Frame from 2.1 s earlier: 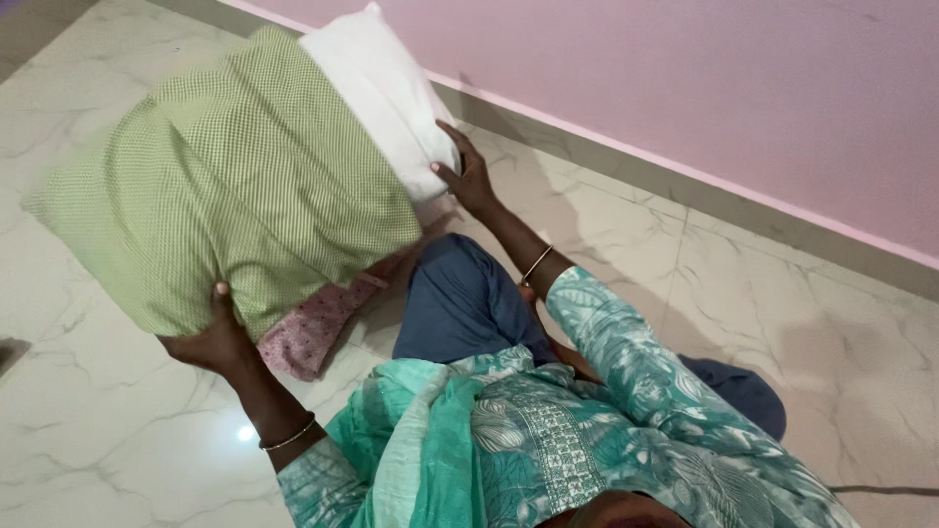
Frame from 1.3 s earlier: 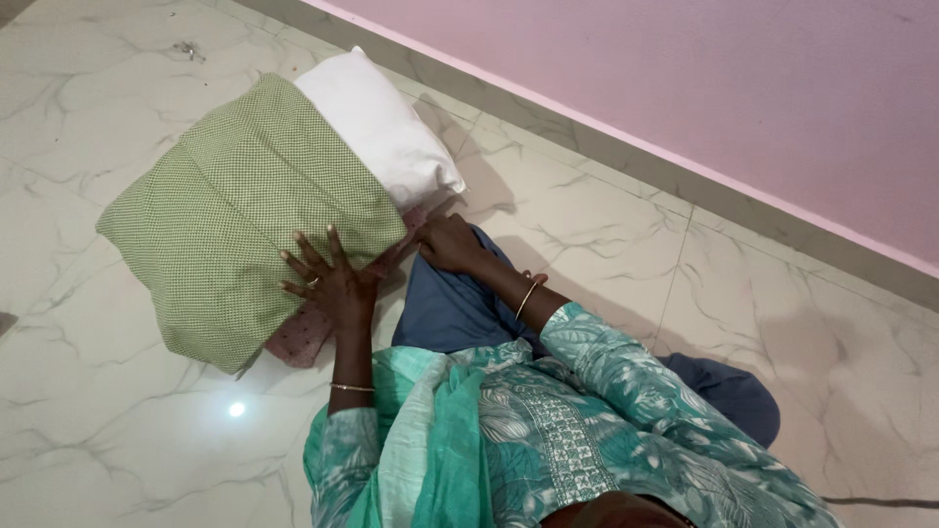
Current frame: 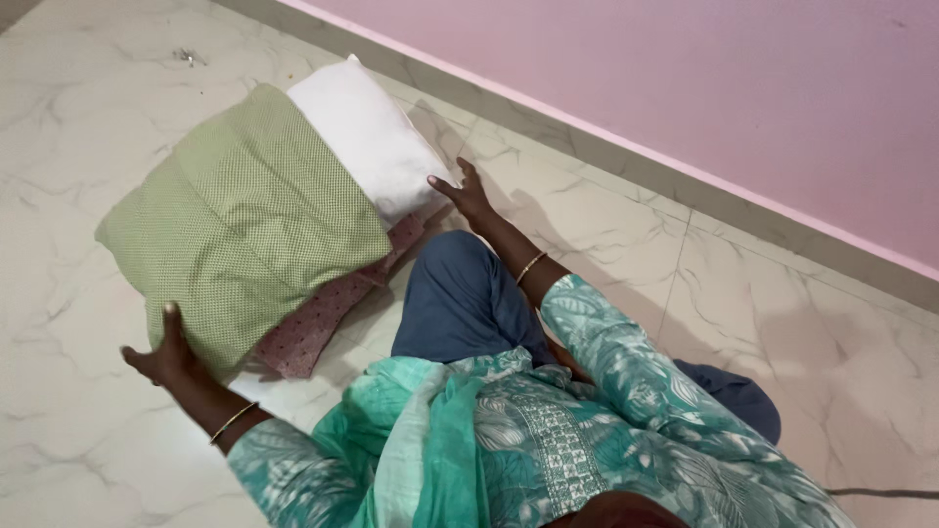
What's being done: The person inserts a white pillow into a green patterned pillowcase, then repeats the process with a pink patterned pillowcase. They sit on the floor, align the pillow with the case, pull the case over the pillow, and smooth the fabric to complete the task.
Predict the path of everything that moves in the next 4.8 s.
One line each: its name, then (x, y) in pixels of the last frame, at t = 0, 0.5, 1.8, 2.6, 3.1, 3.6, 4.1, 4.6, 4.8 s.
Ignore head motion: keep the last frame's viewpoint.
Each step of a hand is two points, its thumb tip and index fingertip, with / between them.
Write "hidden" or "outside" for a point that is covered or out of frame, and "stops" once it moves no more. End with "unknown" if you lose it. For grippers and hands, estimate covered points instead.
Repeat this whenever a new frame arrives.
green checked pillowcase: (242, 227) (285, 183) (599, 202) (589, 207) (618, 215) (620, 215) (621, 223) (627, 210) (619, 214)
white pillow: (364, 144) (439, 130) (717, 244) (726, 250) (758, 201) stops
left hand: (173, 304)/(127, 345) (246, 252)/(209, 233) (581, 241)/(570, 228) (695, 234)/(693, 197) (539, 216)/(514, 186) (521, 202)/(480, 206) (511, 194)/(495, 203) (481, 169)/(481, 178) (512, 186)/(500, 191)
right hand: (431, 181)/(458, 160) (484, 171)/(494, 149) (654, 297)/(675, 272) (662, 255)/(690, 242) (762, 287)/(791, 285) (762, 241)/(840, 234) (708, 292)/(719, 300) (758, 286)/(768, 277) (732, 289)/(734, 288)

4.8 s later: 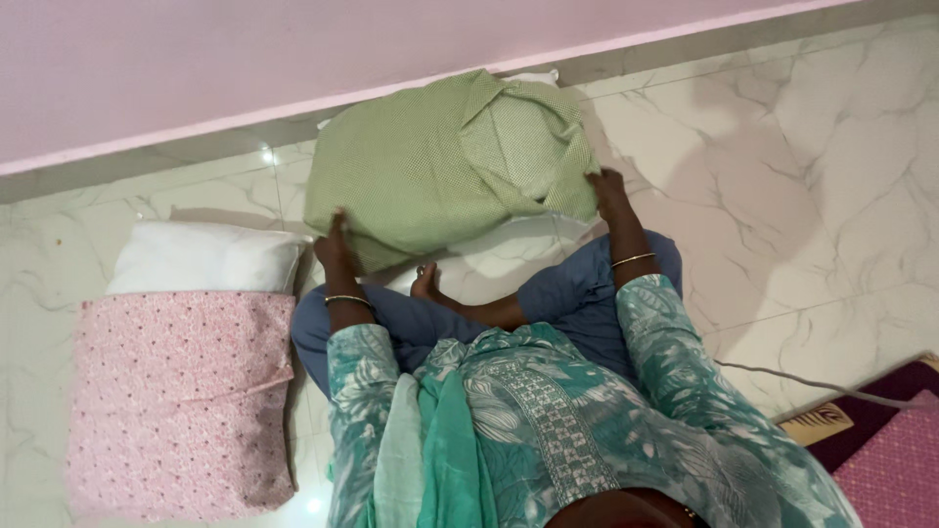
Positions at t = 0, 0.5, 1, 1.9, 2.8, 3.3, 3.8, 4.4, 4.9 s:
green checked pillowcase: (445, 164) (469, 159) (479, 155) (446, 131) (437, 161) (440, 165) (447, 170) (440, 198) (440, 198)
white pillow: (531, 78) (531, 78) (531, 78) (531, 78) (569, 135) (580, 145) (658, 143) (699, 177) (702, 168)
left hand: (334, 207)/(331, 214) (384, 234)/(358, 224) (258, 184)/(220, 156) (270, 211)/(252, 196) (378, 199)/(352, 188) (359, 199)/(342, 193) (382, 208)/(340, 198) (446, 226)/(417, 192) (467, 249)/(423, 202)
right hand: (579, 164)/(582, 159) (594, 182)/(606, 170) (732, 90)/(728, 73) (596, 153)/(595, 140) (569, 168)/(591, 156) (570, 176)/(568, 168) (739, 140)/(749, 143) (674, 198)/(733, 137) (667, 187)/(706, 144)

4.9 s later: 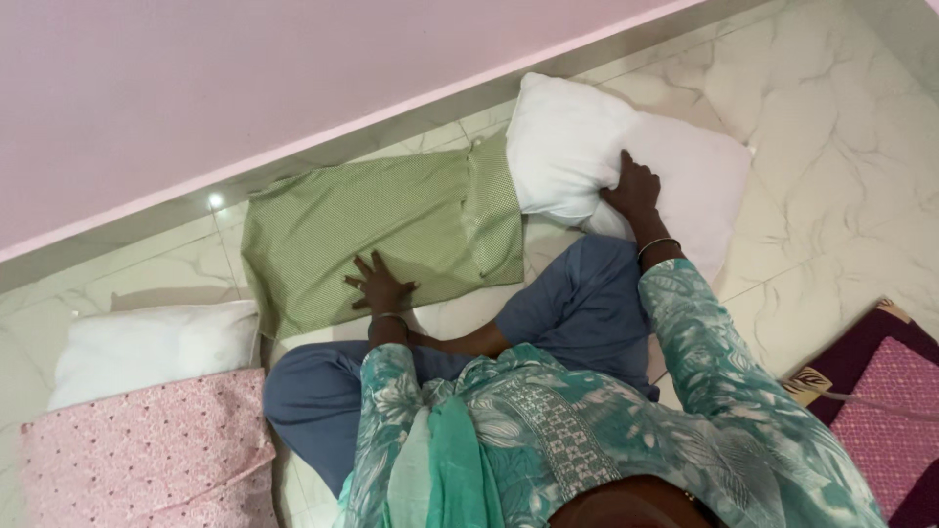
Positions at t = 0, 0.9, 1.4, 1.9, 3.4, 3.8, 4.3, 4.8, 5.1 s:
green checked pillowcase: (384, 235) (384, 235) (384, 235) (384, 235) (384, 235) (384, 235) (371, 241) (370, 238) (356, 242)
white pillow: (628, 169) (636, 168) (600, 178) (577, 203) (612, 213) (575, 250) (582, 255) (589, 248) (563, 220)
left hand: (422, 282)/(370, 244) (473, 292)/(467, 265) (470, 304)/(470, 274) (461, 298)/(462, 287) (455, 278)/(449, 276) (471, 279)/(452, 263) (454, 268)/(446, 272) (459, 269)/(443, 240) (442, 284)/(421, 238)
right hand: (601, 191)/(627, 146) (644, 150)/(635, 124) (617, 152)/(585, 136) (560, 189)/(546, 156) (563, 191)/(552, 184) (527, 230)/(519, 223) (528, 246)/(501, 229) (521, 239)/(492, 229) (489, 191)/(485, 165)

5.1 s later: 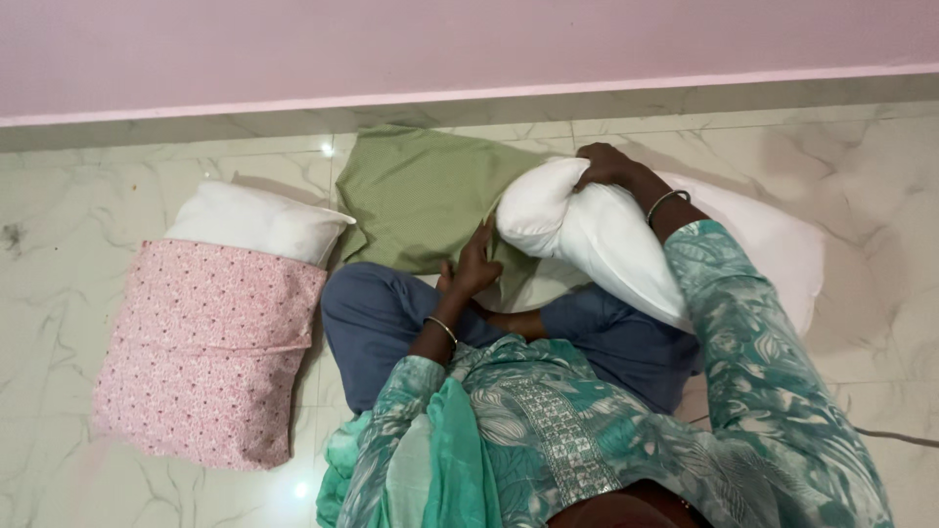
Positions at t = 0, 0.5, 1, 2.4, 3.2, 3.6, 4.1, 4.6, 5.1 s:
green checked pillowcase: (437, 198) (438, 197) (432, 198) (443, 200) (414, 203) (458, 202) (463, 202) (460, 205) (463, 195)
white pillow: (638, 242) (641, 233) (648, 228) (627, 230) (618, 259) (632, 260) (620, 261) (625, 256) (607, 236)
left hand: (496, 267)/(491, 217) (524, 250)/(511, 204) (508, 241)/(481, 206) (547, 303)/(533, 308) (506, 178)/(496, 157) (616, 210)/(622, 207) (507, 272)/(485, 271) (524, 284)/(525, 284) (535, 269)/(531, 286)
right hand: (571, 193)/(575, 167) (561, 169)/(568, 163) (546, 250)/(512, 210) (577, 169)/(610, 131) (496, 252)/(493, 207) (521, 226)/(525, 215) (561, 194)/(570, 198) (542, 253)/(533, 208) (527, 231)/(534, 218)

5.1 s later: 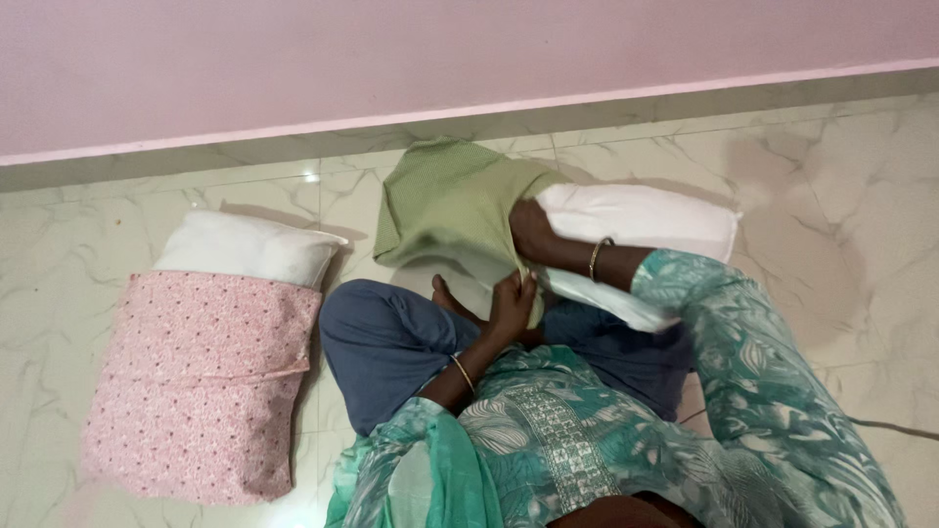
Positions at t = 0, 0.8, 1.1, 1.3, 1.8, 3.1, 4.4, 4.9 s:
green checked pillowcase: (458, 208) (420, 233) (407, 227) (384, 224) (393, 218) (448, 197) (433, 207) (359, 203)
white pillow: (602, 242) (544, 262) (536, 269) (521, 292) (522, 290) (545, 248) (528, 248) (473, 275)
left hand: (533, 277)/(530, 295) (518, 326)/(512, 330) (501, 331)/(499, 330) (480, 200)/(459, 170) (494, 185)/(491, 185) (471, 281)/(472, 290) (503, 332)/(485, 284) (477, 207)/(454, 181)
right hand: (522, 241)/(528, 228) (538, 207)/(559, 212) (515, 242)/(534, 206) (493, 272)/(498, 243) (507, 266)/(490, 236) (514, 326)/(484, 285) (583, 247)/(587, 215) (518, 283)/(498, 242)

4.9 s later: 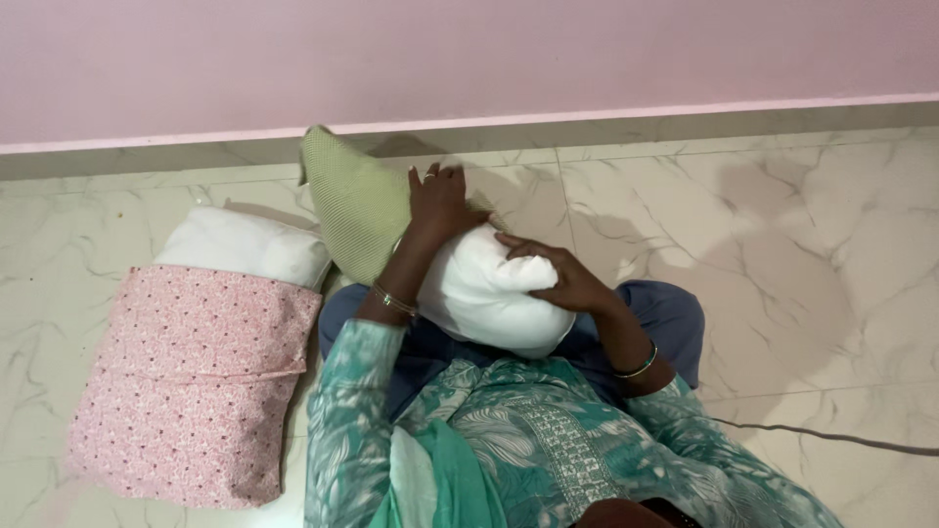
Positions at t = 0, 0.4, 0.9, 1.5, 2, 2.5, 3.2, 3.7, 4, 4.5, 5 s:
green checked pillowcase: (367, 205) (413, 201) (457, 192) (466, 184) (461, 201) (452, 197) (417, 185) (492, 211) (505, 211) (520, 233) (526, 233)
white pillow: (477, 282) (476, 286) (523, 267) (545, 251) (552, 255) (534, 272) (491, 276) (529, 309) (528, 306) (553, 316) (582, 301)
left hand: (483, 214)/(461, 188) (568, 249)/(575, 239) (512, 306)/(513, 301) (499, 307)/(491, 310) (497, 345)/(494, 339) (487, 286)/(489, 252) (503, 188)/(508, 172) (507, 291)/(475, 262) (477, 297)/(463, 281) (502, 315)/(505, 313) (486, 304)/(481, 301)
right hand: (522, 292)/(505, 251) (515, 260)/(522, 226) (590, 231)/(612, 227) (523, 314)/(505, 273) (470, 285)/(471, 253) (583, 251)/(602, 246) (528, 268)/(509, 237) (545, 246)/(553, 216) (552, 235)/(568, 211) (605, 283)/(607, 275) (519, 364)/(505, 331)

